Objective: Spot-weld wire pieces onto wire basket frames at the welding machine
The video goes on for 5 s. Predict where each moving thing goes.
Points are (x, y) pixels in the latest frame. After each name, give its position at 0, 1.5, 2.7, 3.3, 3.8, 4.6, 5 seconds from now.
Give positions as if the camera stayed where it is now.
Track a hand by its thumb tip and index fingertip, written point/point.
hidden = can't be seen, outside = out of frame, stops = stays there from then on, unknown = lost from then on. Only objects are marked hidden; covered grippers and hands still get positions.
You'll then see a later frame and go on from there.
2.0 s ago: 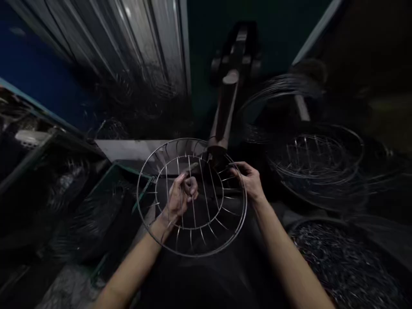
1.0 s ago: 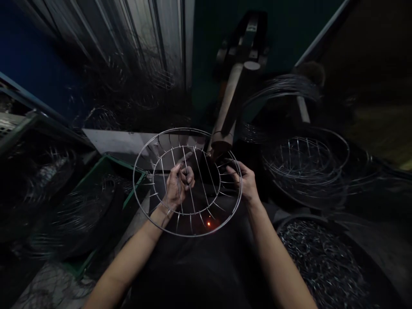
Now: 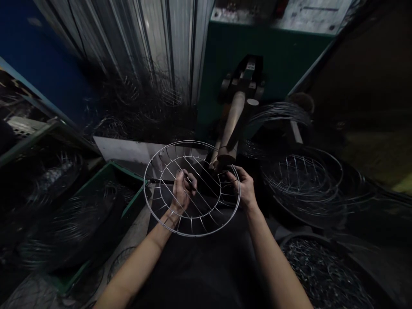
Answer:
left hand: (184, 170)/(187, 174) (184, 176)/(186, 185) (183, 180)/(186, 188) (182, 176)/(186, 181) (186, 178)/(185, 183) (186, 176)/(199, 180) (188, 176)/(204, 180)
right hand: (227, 172)/(227, 168) (229, 180)/(227, 175) (232, 189)/(232, 181) (226, 169)/(226, 169) (230, 175)/(229, 173) (230, 180)/(229, 176) (234, 195)/(233, 189)

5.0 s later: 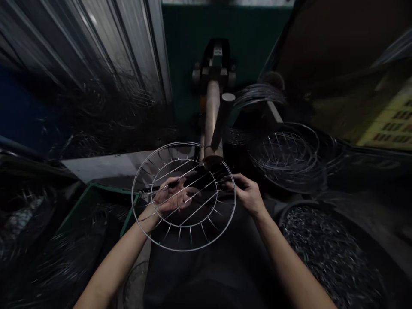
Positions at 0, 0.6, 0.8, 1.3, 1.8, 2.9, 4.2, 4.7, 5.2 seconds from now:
round wire basket frame: (184, 195) (190, 198) (187, 197) (190, 196) (193, 201) (184, 189) (191, 187) (191, 193) (186, 190)
left hand: (181, 178)/(197, 178) (181, 183)/(194, 175) (181, 185)/(194, 175) (182, 184)/(191, 171) (186, 189)/(196, 180) (183, 178)/(192, 178) (188, 177)/(190, 169) (189, 182)/(188, 170) (187, 188)/(186, 174)
right hand: (229, 185)/(227, 179) (219, 166)/(218, 163) (220, 167)/(217, 163) (219, 168)/(217, 163) (230, 181)/(228, 177) (226, 177)/(224, 171) (227, 172)/(224, 168) (224, 171)/(223, 167) (222, 168)/(221, 166)

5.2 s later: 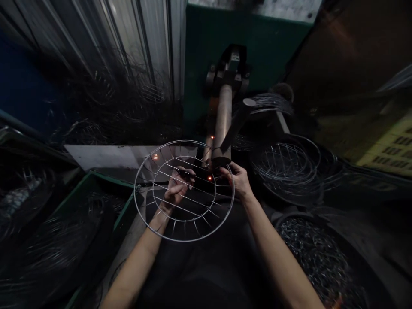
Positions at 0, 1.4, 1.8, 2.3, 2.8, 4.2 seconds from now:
round wire basket frame: (184, 189) (191, 199) (190, 197) (185, 191) (184, 186) (187, 185)
left hand: (185, 186)/(185, 173) (196, 196)/(186, 181) (195, 195)/(183, 181) (191, 189)/(177, 177) (192, 189)/(177, 174) (180, 170)/(194, 171)
right hand: (221, 171)/(221, 169) (229, 180)/(228, 176) (226, 182)/(228, 178) (220, 174)/(226, 170) (221, 169)/(225, 163) (226, 174)/(226, 171)

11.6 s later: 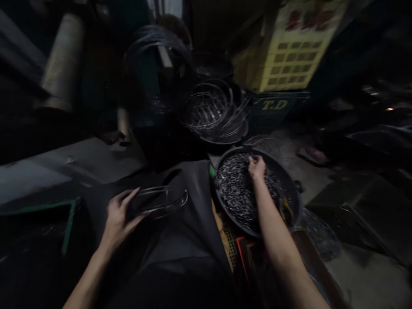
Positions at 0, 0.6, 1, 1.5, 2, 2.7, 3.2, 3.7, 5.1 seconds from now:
round wire basket frame: hidden (169, 191) (169, 190) (174, 190) (171, 173) (171, 164) (169, 159) (167, 155) hidden
small bent wire piece: (247, 166) (202, 199) (208, 195) (178, 185) (168, 170) (167, 159) (166, 155) (165, 150) hidden

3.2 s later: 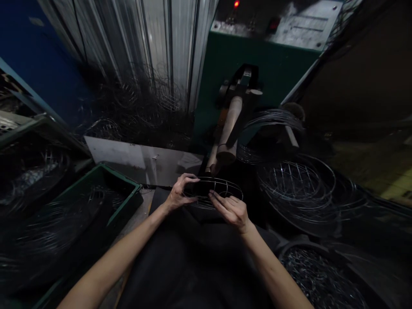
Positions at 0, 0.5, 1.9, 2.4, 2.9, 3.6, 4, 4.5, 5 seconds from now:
round wire basket frame: (213, 193) (213, 189) hidden hidden hidden (210, 205) (213, 207) (215, 199) (215, 192)
small bent wire piece: hidden hidden hidden hidden (237, 222) (214, 199) (213, 199) (216, 194) (216, 189)
right hand: (217, 201)/(205, 195) (217, 196)/(208, 192) (276, 239)/(282, 238) (211, 217)/(211, 217) (216, 220)/(211, 215) (213, 209)/(210, 201) (220, 210)/(207, 204) (221, 207)/(212, 204) (220, 202)/(214, 198)

